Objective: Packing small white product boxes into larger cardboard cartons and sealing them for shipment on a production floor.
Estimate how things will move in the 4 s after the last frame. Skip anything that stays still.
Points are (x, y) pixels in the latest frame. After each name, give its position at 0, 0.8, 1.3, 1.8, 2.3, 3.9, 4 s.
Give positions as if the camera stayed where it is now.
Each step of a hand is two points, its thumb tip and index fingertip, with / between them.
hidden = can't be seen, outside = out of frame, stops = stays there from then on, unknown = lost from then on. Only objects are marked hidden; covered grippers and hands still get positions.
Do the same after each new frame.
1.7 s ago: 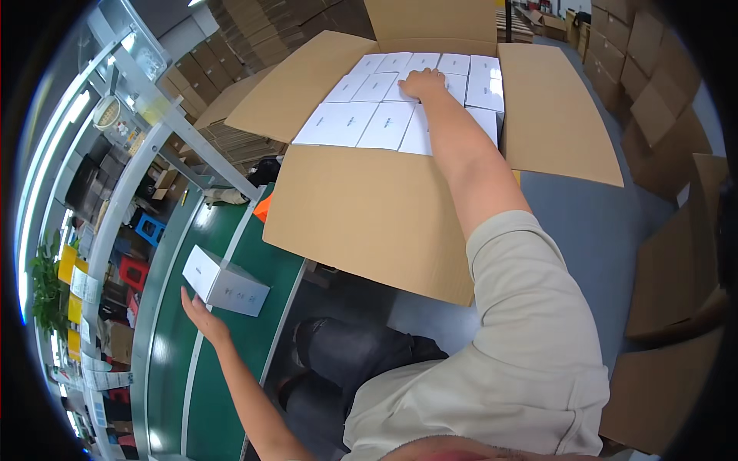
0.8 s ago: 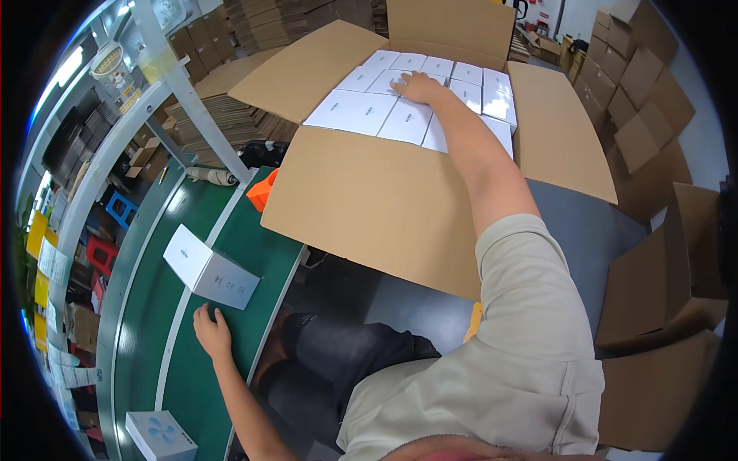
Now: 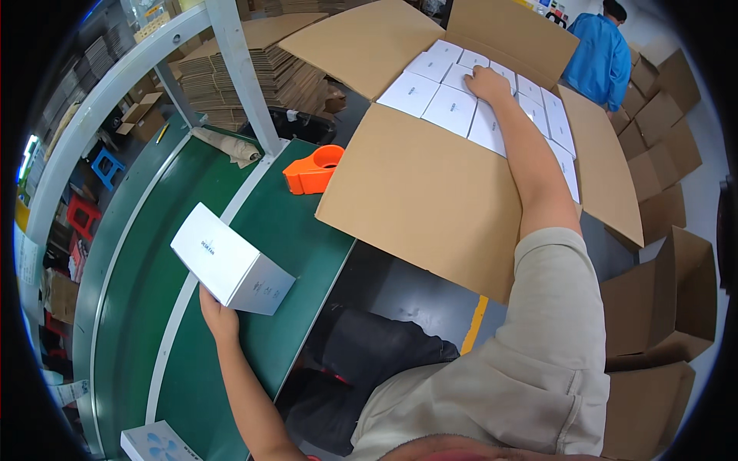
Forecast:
white product box: (159, 445) (159, 445) (159, 445) (160, 456) (183, 311) (199, 308) (199, 306)
left hand: (224, 284)/(212, 271) (228, 286)/(214, 272) (184, 333)/(153, 334) (177, 451)/outside (228, 330)/(180, 369) (254, 316)/(199, 341) (253, 316)/(199, 341)

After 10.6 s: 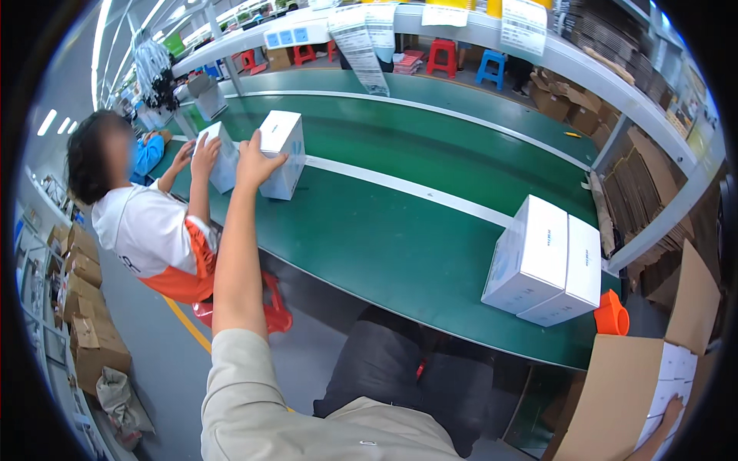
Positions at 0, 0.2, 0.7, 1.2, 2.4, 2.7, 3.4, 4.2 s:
white product box: (280, 153) (330, 162) (462, 214) (477, 226) (433, 205) (449, 215) (450, 211) (451, 219)
white product box: (219, 156) (219, 156) (219, 156) (270, 148) (462, 206) (462, 210) (461, 210) (452, 216)
left hand: (284, 152)/(258, 131) (334, 161)/(306, 134) (492, 243)/(481, 197) (259, 143)/(238, 119) (494, 171)/(484, 163) (503, 174)/(487, 174) (489, 172)/(474, 173) (498, 177)/(481, 180)

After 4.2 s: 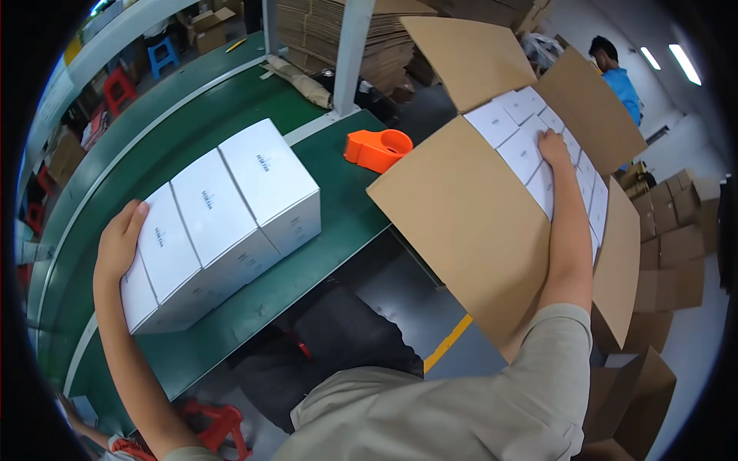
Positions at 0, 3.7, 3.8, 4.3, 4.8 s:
white product box: (176, 250) (196, 246) stops
white product box: (141, 293) (157, 282) stops
white product box: (81, 411) (81, 411) (81, 411) (88, 385) (126, 335)
left hand: (141, 205)/(143, 216) (273, 359)/(255, 345) (270, 361)/(255, 350) (89, 368)/(64, 379) (142, 326)/(105, 324)
right hand: (540, 133)/(548, 133) (517, 141)/(523, 115) (519, 145)/(526, 119) (520, 90)/(518, 77) (341, 133)/(340, 114)

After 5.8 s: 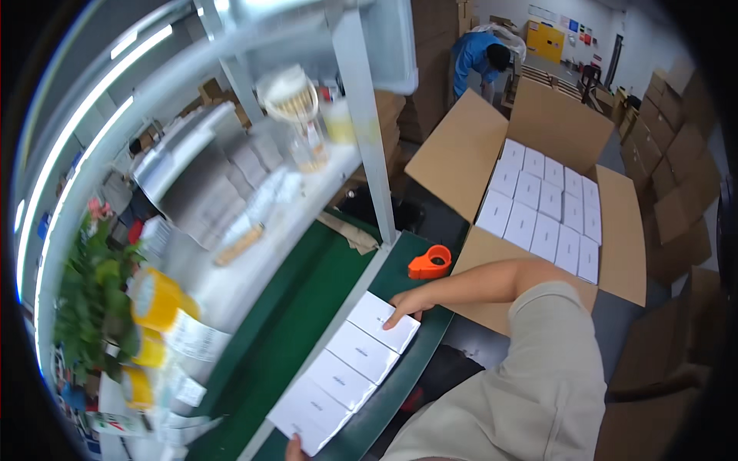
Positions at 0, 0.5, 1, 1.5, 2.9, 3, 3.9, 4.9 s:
white product box: (384, 322) (460, 293) (609, 163) (595, 171) (585, 168) (579, 167) (588, 165) (588, 165)
white product box: (362, 352) (418, 323) (583, 154) (575, 164) (566, 164) (560, 161) (571, 157) (571, 157)
white product box: (340, 380) (373, 352) (559, 137) (556, 149) (553, 152) (547, 149) (555, 148) (555, 148)
white product box: (316, 407) (325, 384) (535, 117) (537, 134) stops
white product box: (295, 426) (284, 402) (500, 103) (513, 124) (514, 136) (511, 133) (520, 131) (520, 131)
large brown cardboard carton: (536, 213) (536, 213) (536, 213) (536, 213) (536, 213) (536, 213) (548, 197) (540, 192)
left hand: (294, 436)/(307, 428) (266, 404)/(280, 397) (457, 124)/(456, 123) (494, 129)/(491, 135) (522, 147)/(516, 133) (520, 148)/(512, 134) (469, 214)/(470, 234) (540, 218)/(539, 199)
right hand: (383, 328)/(382, 322) (474, 292)/(459, 280) (614, 173)/(610, 169) (597, 179)/(597, 180) (575, 163)/(577, 161) (567, 164)/(569, 161) (631, 268)/(610, 287) (576, 203)/(582, 185)

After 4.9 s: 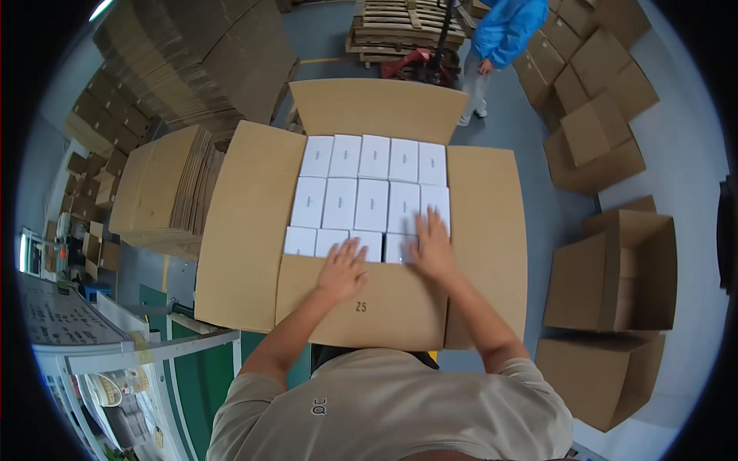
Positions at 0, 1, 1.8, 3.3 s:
large brown cardboard carton: (367, 225) (386, 276) (385, 270) (370, 238)
left hand: (363, 277)/(359, 250) (378, 281)/(384, 267) (380, 282)/(385, 267) (371, 269)/(369, 266)
right hand: (410, 245)/(417, 217) (385, 224)/(393, 204) (380, 224)/(393, 204) (384, 271)/(379, 215)

